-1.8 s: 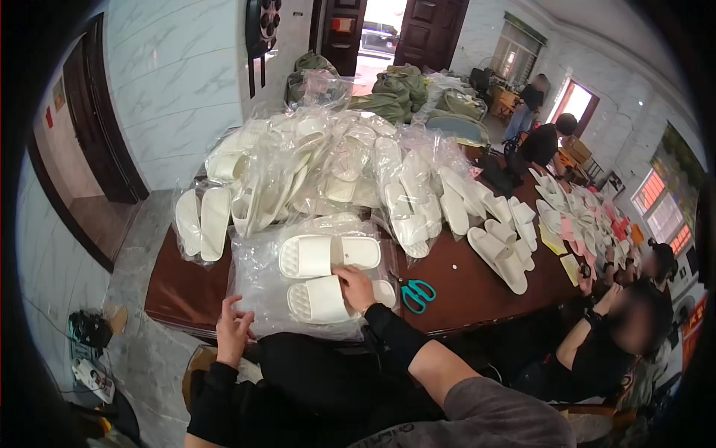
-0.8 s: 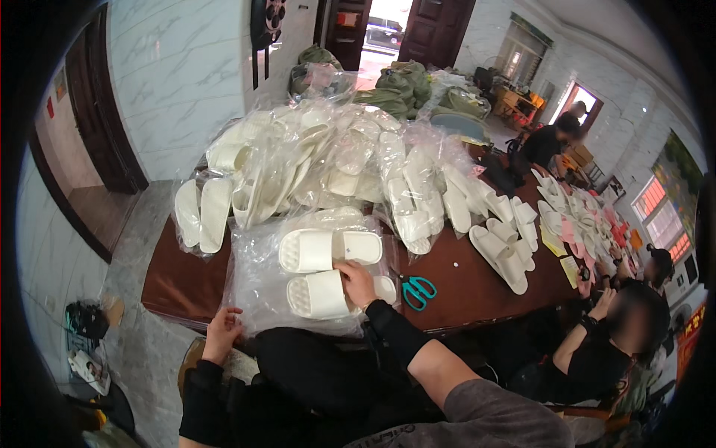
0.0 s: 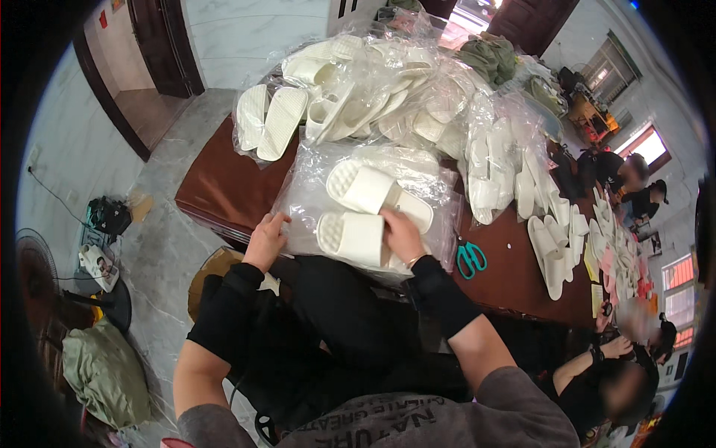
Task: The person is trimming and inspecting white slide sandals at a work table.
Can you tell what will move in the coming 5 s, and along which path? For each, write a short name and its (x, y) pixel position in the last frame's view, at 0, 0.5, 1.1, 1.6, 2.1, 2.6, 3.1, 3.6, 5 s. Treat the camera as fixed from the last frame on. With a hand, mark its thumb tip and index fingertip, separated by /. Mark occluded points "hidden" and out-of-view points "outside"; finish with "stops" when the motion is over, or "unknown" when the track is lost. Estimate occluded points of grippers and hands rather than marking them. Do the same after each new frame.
white slide sandal: (369, 241) (372, 242) (373, 243) (372, 240) (389, 230) (426, 243) (560, 204) hidden hidden
white slide sandal: (378, 194) (381, 195) (381, 195) (381, 195) (412, 194) (465, 215) (586, 205) (570, 213) hidden
white slide sandal: (481, 185) (481, 185) (481, 185) (481, 185) (481, 185) (481, 185) (481, 185) (483, 186) (394, 251)
white slide sandal: (502, 171) (502, 171) (502, 171) (502, 171) (502, 171) (502, 171) (502, 171) (504, 174) (372, 211)
clear plastic bag: (491, 178) (491, 178) (491, 178) (491, 178) (491, 178) (491, 178) (491, 178) (491, 182) (392, 226)
left hand: (281, 237)/(286, 221) (320, 247)/(329, 215) (320, 247)/(328, 216) (320, 248)/(324, 211) (324, 251)/(327, 208) (314, 253)/(321, 211) (304, 254)/(312, 212) (314, 253)/(320, 211) (319, 250)/(319, 212)
right hand: (388, 224)/(382, 210) (396, 226)/(390, 213) (416, 238)/(415, 234) (420, 235)/(414, 226) (401, 216)/(397, 208) (451, 233)/(450, 227) (572, 220)/(574, 213) (491, 169)/(497, 166) (469, 207)/(471, 201)

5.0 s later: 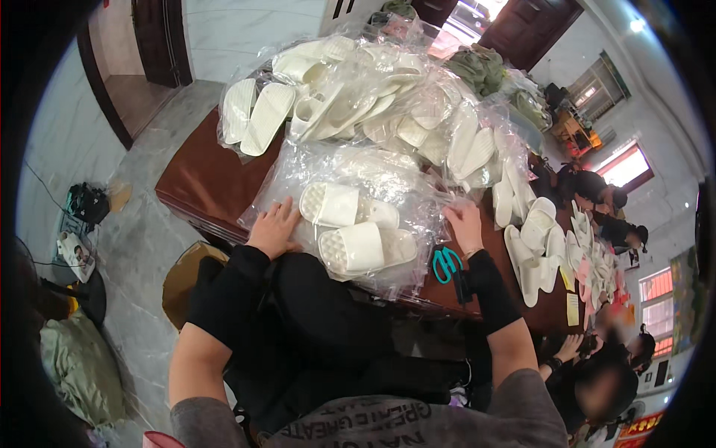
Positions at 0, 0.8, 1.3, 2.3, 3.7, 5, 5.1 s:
white slide sandal: (367, 249) (367, 249) (367, 249) (357, 244) (325, 234) (406, 259) (425, 267)
white slide sandal: (348, 207) (348, 207) (348, 207) (345, 200) (332, 191) (404, 220) (426, 226)
clear plastic bag: (369, 227) (375, 228) (374, 231) (365, 226) (342, 220) (358, 232) (368, 233)
left hand: (295, 248)/(297, 210) (300, 247)/(304, 207) (289, 242)/(304, 207) (294, 240)/(304, 208) (265, 233)/(264, 228) (287, 225)/(291, 203) (289, 222)/(293, 201)
right hand: (447, 212)/(449, 207) (454, 210)/(445, 206) (428, 219)/(412, 217) (369, 225)/(359, 219) (344, 214)/(333, 207) (424, 235)/(414, 230) (447, 242)/(437, 235)

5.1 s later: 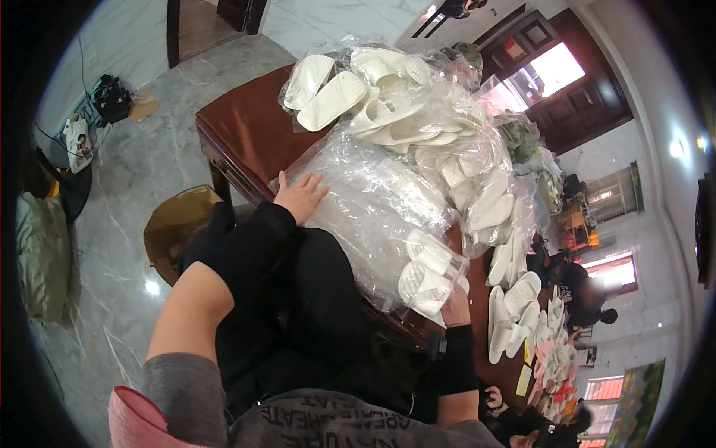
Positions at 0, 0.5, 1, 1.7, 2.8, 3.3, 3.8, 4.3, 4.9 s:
white slide sandal: (428, 292) (422, 274) (508, 264) (360, 232) (353, 233) stops
white slide sandal: (436, 258) (433, 241) (549, 242) (370, 192) stops
teal-handled scissors: (437, 293) (437, 293) (437, 293) (437, 293) (434, 293) (409, 251) (359, 235) (405, 260) (411, 278)
clear plastic bag: (383, 244) (380, 236) (368, 228) (368, 228) hidden hidden hidden hidden hidden
left hand: (314, 204)/(325, 187) (328, 220)/(339, 191) (317, 226)/(327, 187) (313, 209)/(326, 181) (338, 188)/(337, 190) (340, 185)/(338, 186) (342, 186)/(341, 185) (342, 190)/(338, 191) (178, 162)/(176, 165)
right hand: (447, 279)/(439, 269) (443, 269)/(439, 258) (521, 271)/(529, 255) (384, 233)/(382, 222) (434, 300)/(446, 288) (404, 265)/(415, 239) (365, 249)/(368, 223) (403, 266)/(410, 246) (435, 276)/(440, 270)

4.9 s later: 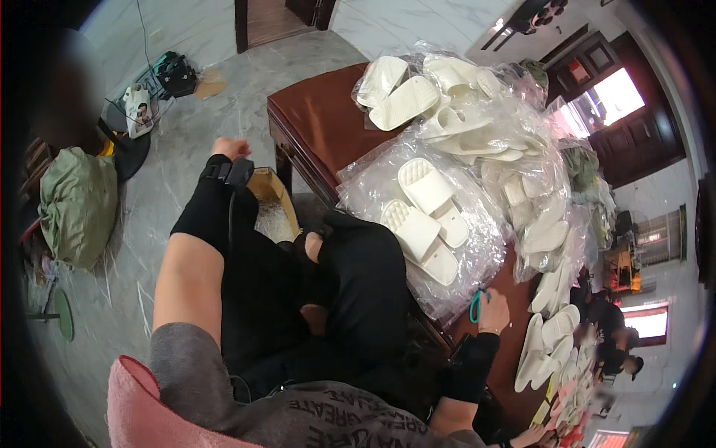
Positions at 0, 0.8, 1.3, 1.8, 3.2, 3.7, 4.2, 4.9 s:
white slide sandal: (420, 241) (420, 241) (420, 241) (420, 241) (463, 220) (538, 278) (559, 359) hidden
white slide sandal: (433, 202) (433, 202) (433, 202) (433, 202) (461, 217) (523, 271) (557, 361) hidden
teal-handled scissors: (479, 300) (504, 316) stops
left hand: (285, 138)/(283, 140) (303, 150)/(295, 151) (304, 147)/(298, 148) (359, 124)/(359, 120) (432, 181)/(439, 170) (408, 203)/(426, 189) (401, 203)/(422, 187) (402, 206)/(422, 189)
right hand: (502, 305)/(508, 300) (233, 445)/(199, 442) outside (372, 425)/(339, 416) (465, 244)/(471, 236) (523, 306)/(533, 301) (558, 342)/(564, 339) (591, 327)/(598, 321)

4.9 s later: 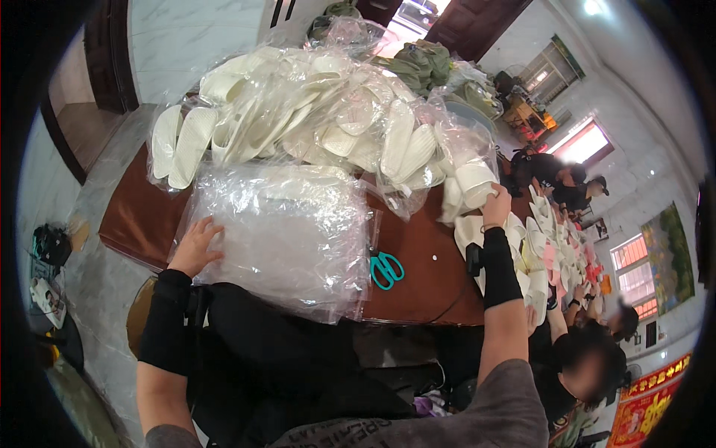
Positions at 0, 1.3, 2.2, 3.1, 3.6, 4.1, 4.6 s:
white slide sandal: (459, 190) (277, 274) (274, 271) (249, 238) (257, 238) (277, 250) (405, 243)
white slide sandal: (475, 179) (294, 245) (290, 237) (259, 202) (266, 212) (283, 220) (407, 231)
clear plastic bag: (467, 174) (285, 266) (280, 264) (267, 248) (261, 251) (270, 251) (271, 253)
left hand: (217, 259)/(219, 230) (223, 248)/(223, 225) (224, 245)/(223, 224) (220, 247)/(222, 217) (211, 239)/(206, 231) (231, 233)/(232, 209) (240, 240)/(236, 211)
right hand: (488, 194)/(491, 183) (375, 275)/(366, 279) (317, 296)/(307, 263) (277, 241)/(274, 226) (282, 243)/(279, 234) (298, 254)/(296, 237) (419, 247)/(418, 228)

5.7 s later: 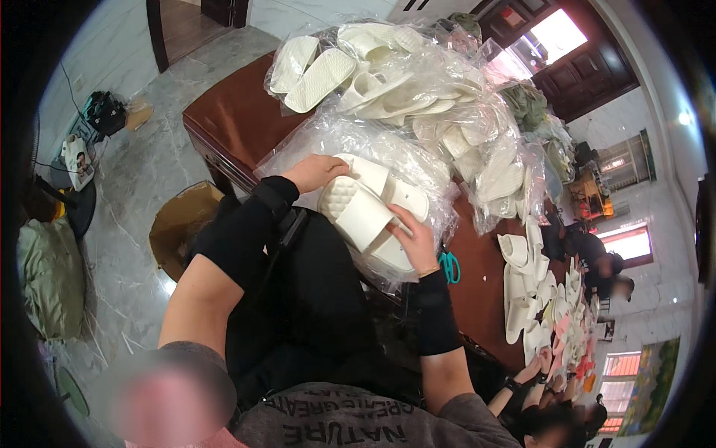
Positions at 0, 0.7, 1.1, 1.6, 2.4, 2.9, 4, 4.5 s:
teal-handled scissors: (449, 263) (449, 263) (441, 266) (456, 283) (364, 219) (366, 219) (446, 265) (446, 265)
left hand: (345, 168)/(346, 164) (348, 153)/(353, 155) (352, 163)/(356, 169) (351, 154)/(357, 159) (356, 152)/(362, 160) (358, 150)/(364, 157) (168, 208)/(168, 211) (275, 150)/(277, 150)
right hand: (390, 229)/(392, 208) (424, 228)/(424, 219) (443, 274)/(452, 259) (462, 280)/(457, 272) (378, 230)/(387, 198) (378, 226)/(384, 200) (410, 229)/(406, 224) (393, 224)/(391, 222)

